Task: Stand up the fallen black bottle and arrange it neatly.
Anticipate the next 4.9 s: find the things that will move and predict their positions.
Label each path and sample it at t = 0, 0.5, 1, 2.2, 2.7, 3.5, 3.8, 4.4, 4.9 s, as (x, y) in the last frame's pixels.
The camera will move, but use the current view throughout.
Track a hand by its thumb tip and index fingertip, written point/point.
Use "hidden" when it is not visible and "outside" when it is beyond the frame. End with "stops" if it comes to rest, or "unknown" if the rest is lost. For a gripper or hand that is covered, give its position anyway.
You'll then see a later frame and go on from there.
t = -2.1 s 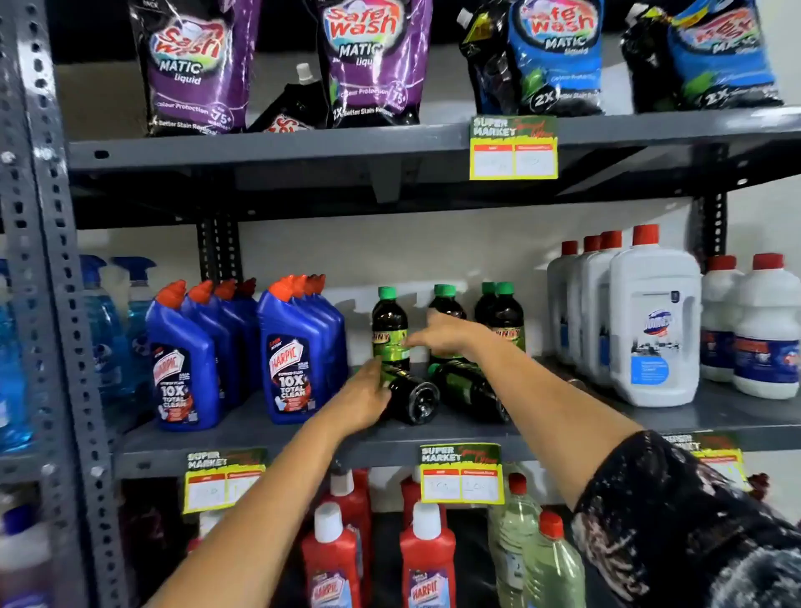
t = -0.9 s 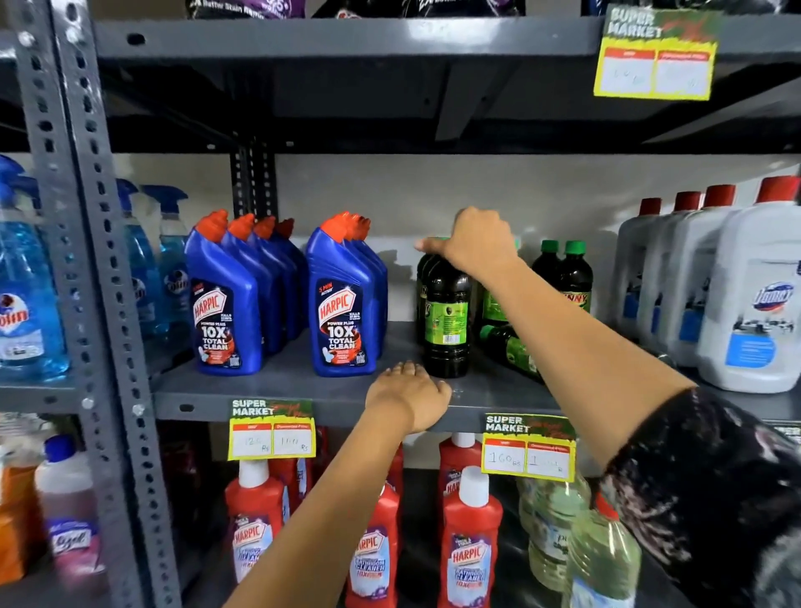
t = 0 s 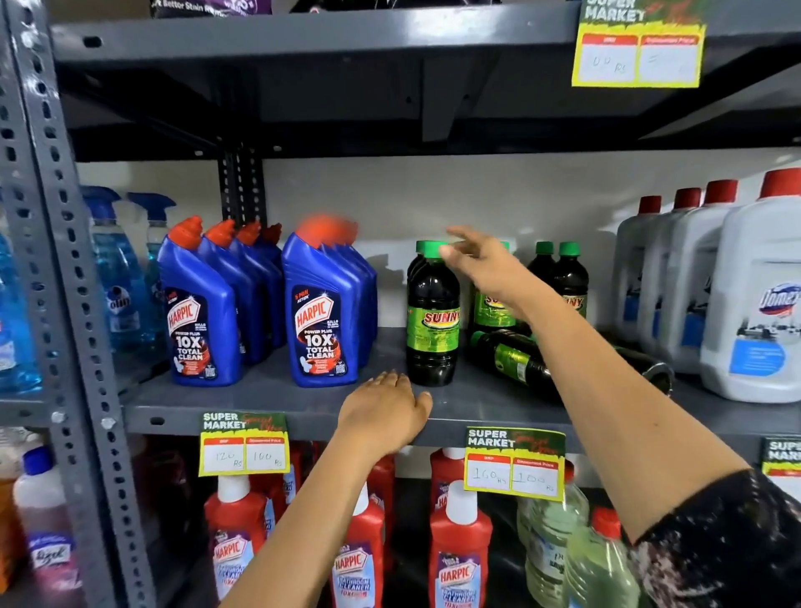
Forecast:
black Sunny bottle with green cap: (516, 360) (517, 356) (515, 318) stops
black Sunny bottle with green cap: (638, 367) (638, 367) (638, 367) (638, 367) (626, 316) (610, 319) (620, 322) (606, 321) (595, 320)
left hand: (422, 389)/(404, 373) (461, 396)/(447, 414) (464, 391)/(451, 411) (478, 391)/(459, 400) (477, 392)/(461, 401) (475, 395)/(459, 403) (474, 394)/(459, 405) (472, 396)/(462, 404) (299, 361)/(271, 326)
right hand: (440, 253)/(442, 235) (474, 344)/(497, 333) (499, 289)/(509, 264) (541, 265)/(545, 248) (560, 314)/(599, 293) (575, 244)/(587, 240) (613, 241)/(598, 246) (605, 244)/(599, 246) (542, 257)/(525, 258)

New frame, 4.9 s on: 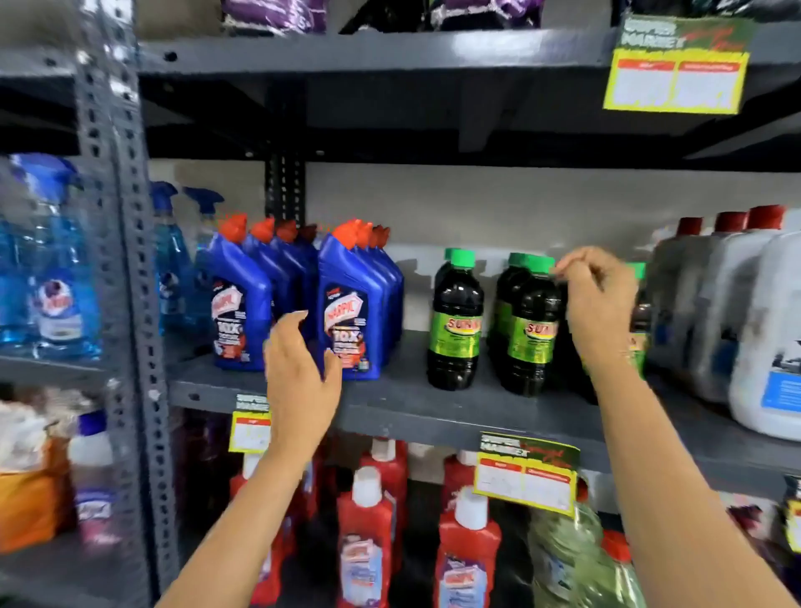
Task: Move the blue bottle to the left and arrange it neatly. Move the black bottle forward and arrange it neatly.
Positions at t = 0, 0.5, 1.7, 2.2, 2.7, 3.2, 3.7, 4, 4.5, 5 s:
black Sunny bottle with green cap: (635, 333) (635, 333) (635, 333) (635, 333) (635, 333) (635, 333) (635, 333) (635, 333) (618, 338) (617, 337)
left hand: (326, 354)/(304, 320) (276, 348)/(192, 292) (328, 333)/(314, 302) (488, 370)/(425, 342) (482, 388)/(434, 347) (487, 395)/(445, 350) (481, 396)/(448, 353) (492, 390)/(430, 339) (568, 399)/(498, 355) (562, 399)/(521, 363)
right hand: (568, 273)/(550, 272) (297, 367)/(384, 328) (423, 378)/(444, 375) (497, 384)/(549, 348) (501, 388)/(549, 353) (507, 392)/(551, 355) (503, 393)/(545, 356) (512, 397)/(554, 359) (587, 398)/(628, 368) (585, 395)/(621, 371)

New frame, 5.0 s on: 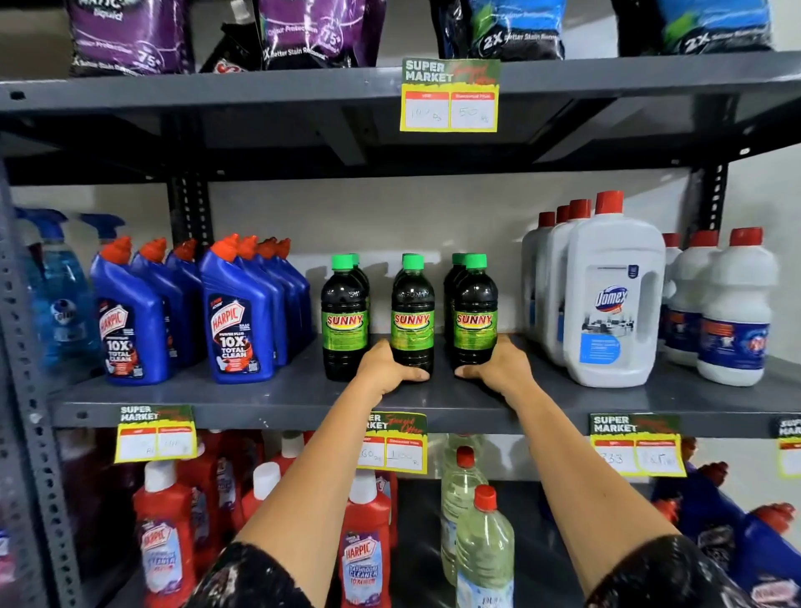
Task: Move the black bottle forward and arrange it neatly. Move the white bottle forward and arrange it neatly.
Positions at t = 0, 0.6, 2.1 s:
black Sunny bottle with green cap: (412, 320) (412, 317) (431, 322)
left hand: (431, 377)/(403, 351) (419, 349)/(379, 317) (609, 382)/(600, 352)
right hand: (451, 372)/(486, 348) (465, 374)/(505, 348) (709, 383)/(764, 350)

